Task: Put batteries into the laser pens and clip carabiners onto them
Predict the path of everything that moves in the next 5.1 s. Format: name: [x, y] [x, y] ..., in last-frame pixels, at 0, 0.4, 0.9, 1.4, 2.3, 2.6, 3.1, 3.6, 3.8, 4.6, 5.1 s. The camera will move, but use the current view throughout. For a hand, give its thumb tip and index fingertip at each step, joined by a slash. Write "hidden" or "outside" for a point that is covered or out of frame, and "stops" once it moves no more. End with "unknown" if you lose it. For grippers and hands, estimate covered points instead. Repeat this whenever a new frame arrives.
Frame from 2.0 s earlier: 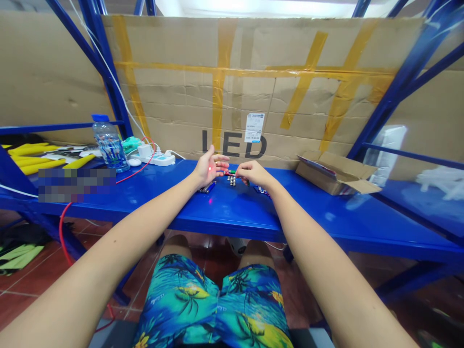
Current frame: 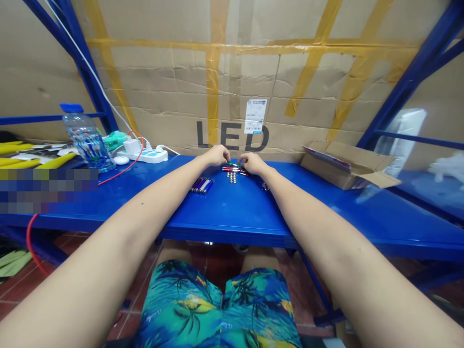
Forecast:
blue laser pen: [208, 187] [208, 187] [208, 187] [208, 187] [213, 182] [216, 189] [216, 189] [221, 189] [234, 169] [251, 163] [247, 163]
left hand: [225, 163]/[230, 163] [225, 166]/[230, 165] [231, 170]/[233, 168] [230, 166]/[232, 167] [212, 178]/[212, 179] [214, 178]/[216, 179] [218, 173]/[218, 175] [226, 191]/[220, 185] [235, 172]/[231, 169] [227, 178]/[232, 182] [227, 178]/[231, 182]
right hand: [245, 166]/[236, 165] [246, 167]/[236, 167] [240, 169]/[236, 167] [243, 169]/[237, 166] [221, 182]/[210, 185] [231, 169]/[229, 177] [221, 181]/[219, 186] [244, 166]/[244, 170] [242, 172]/[240, 172] [252, 170]/[254, 169] [250, 170]/[254, 169]

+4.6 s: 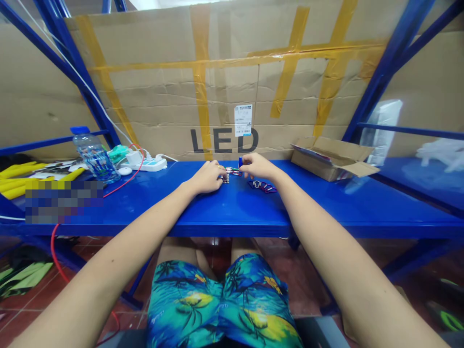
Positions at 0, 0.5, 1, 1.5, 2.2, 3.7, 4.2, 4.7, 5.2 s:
blue laser pen: [241, 164] [237, 164] [237, 169] [234, 175] stops
silver button battery: hidden hidden hidden [221, 178] [233, 174] hidden hidden hidden hidden
silver button battery: hidden hidden hidden hidden hidden hidden [224, 182] [235, 176] [234, 174]
left hand: [220, 180]/[225, 183] [220, 180]/[225, 183] [220, 179]/[225, 182] [221, 181]/[221, 184] [232, 174]/[234, 174] [222, 182]/[225, 183] [222, 183]/[223, 185] [235, 176]/[237, 177] [231, 177]/[235, 177]
right hand: [242, 170]/[243, 170] [240, 171]/[243, 170] [241, 175]/[236, 174] [235, 181]/[233, 181] [239, 181]/[235, 182] [238, 184]/[234, 182] [238, 185]/[234, 182] [239, 184]/[234, 182] [238, 183]/[238, 182]

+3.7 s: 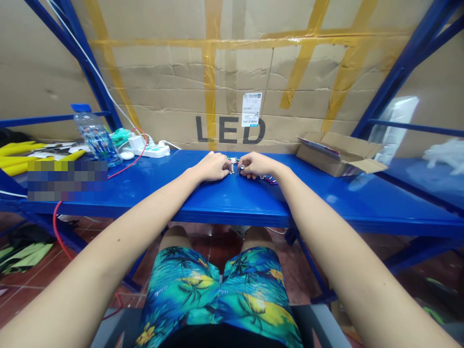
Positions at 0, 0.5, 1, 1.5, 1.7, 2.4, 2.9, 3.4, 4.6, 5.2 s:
blue laser pen: [241, 167] [241, 167] [242, 168] [242, 166] [242, 167] [241, 167] [241, 167] [241, 166] [217, 146] [226, 151]
blue pen end cap with chain: hidden hidden hidden hidden hidden hidden hidden hidden [218, 170] [238, 149]
silver button battery: hidden [229, 171] [241, 166] [240, 163] hidden hidden hidden hidden hidden hidden
silver button battery: hidden hidden hidden hidden hidden hidden [232, 170] [240, 163] hidden hidden
left hand: [227, 171]/[230, 172] [227, 172]/[227, 174] [241, 165]/[243, 167] [237, 166]/[240, 167] [232, 168]/[226, 170] [230, 171]/[226, 174] [230, 170]/[228, 171] [239, 165]/[241, 165] [214, 140]/[219, 138] [229, 153]/[231, 151]
right hand: [243, 174]/[239, 172] [242, 175]/[239, 172] [244, 174]/[239, 172] [243, 173]/[243, 171] [242, 174]/[241, 172] [242, 175]/[240, 172] [242, 175]/[241, 172] [240, 173]/[240, 172] [218, 170]/[217, 172] [240, 150]/[241, 149]

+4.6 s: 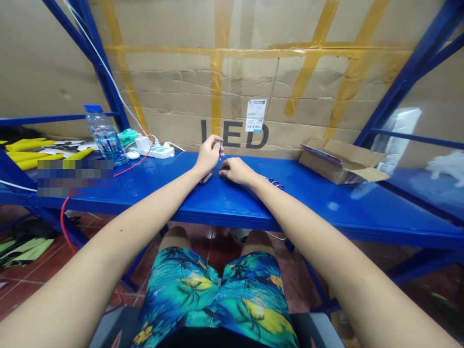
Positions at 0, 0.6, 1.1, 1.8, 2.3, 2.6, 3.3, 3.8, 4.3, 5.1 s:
blue laser pen: [220, 149] [230, 155] [233, 160] stops
blue pen end cap with chain: [221, 173] [241, 153] [239, 160] stops
left hand: [218, 143]/[223, 142] [232, 157]/[235, 154] [236, 162]/[237, 160] [237, 162]/[237, 165] stops
right hand: [221, 173]/[220, 175] [243, 154]/[244, 153] [240, 159]/[240, 159] [238, 162]/[241, 164] [240, 163]/[244, 164] stops

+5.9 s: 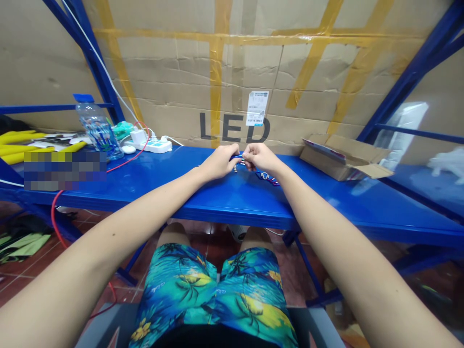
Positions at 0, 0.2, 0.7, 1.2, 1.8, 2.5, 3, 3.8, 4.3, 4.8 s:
small carabiner: hidden hidden hidden hidden hidden hidden hidden [250, 173] [245, 159] [243, 155]
left hand: [239, 158]/[238, 160] [239, 156]/[238, 158] [238, 156]/[237, 164] [238, 154]/[238, 161] [237, 155]/[239, 157] [238, 152]/[240, 153] [236, 151]/[242, 148] [235, 153]/[239, 151] [240, 159]/[242, 160] [238, 158]/[232, 162]
right hand: [240, 156]/[246, 156] [240, 155]/[247, 155] [239, 155]/[244, 155] [241, 154]/[244, 154] [245, 154]/[251, 160] [245, 151]/[243, 156] [243, 150]/[242, 151] [253, 177]/[254, 176] [241, 160]/[244, 159] [244, 157]/[249, 165]

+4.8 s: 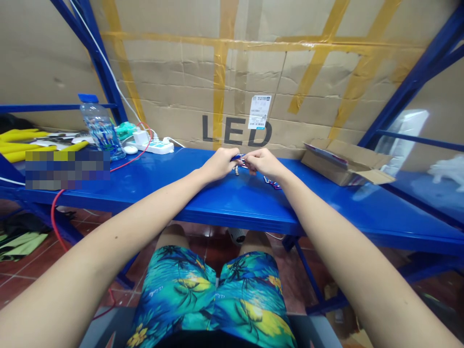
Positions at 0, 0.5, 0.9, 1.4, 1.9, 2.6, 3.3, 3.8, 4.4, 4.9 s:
left hand: [240, 161]/[234, 164] [240, 159]/[239, 155] [239, 162]/[239, 161] [232, 152]/[233, 150] [241, 148]/[243, 145] [215, 124]/[238, 140] [215, 123]/[238, 143] stops
right hand: [246, 160]/[251, 168] [248, 160]/[253, 166] [249, 161]/[254, 166] [249, 157]/[246, 160] [242, 162]/[247, 168] [243, 165]/[248, 171] [242, 163]/[244, 169] [242, 165]/[248, 170] [243, 164]/[248, 169] [245, 161]/[248, 165]

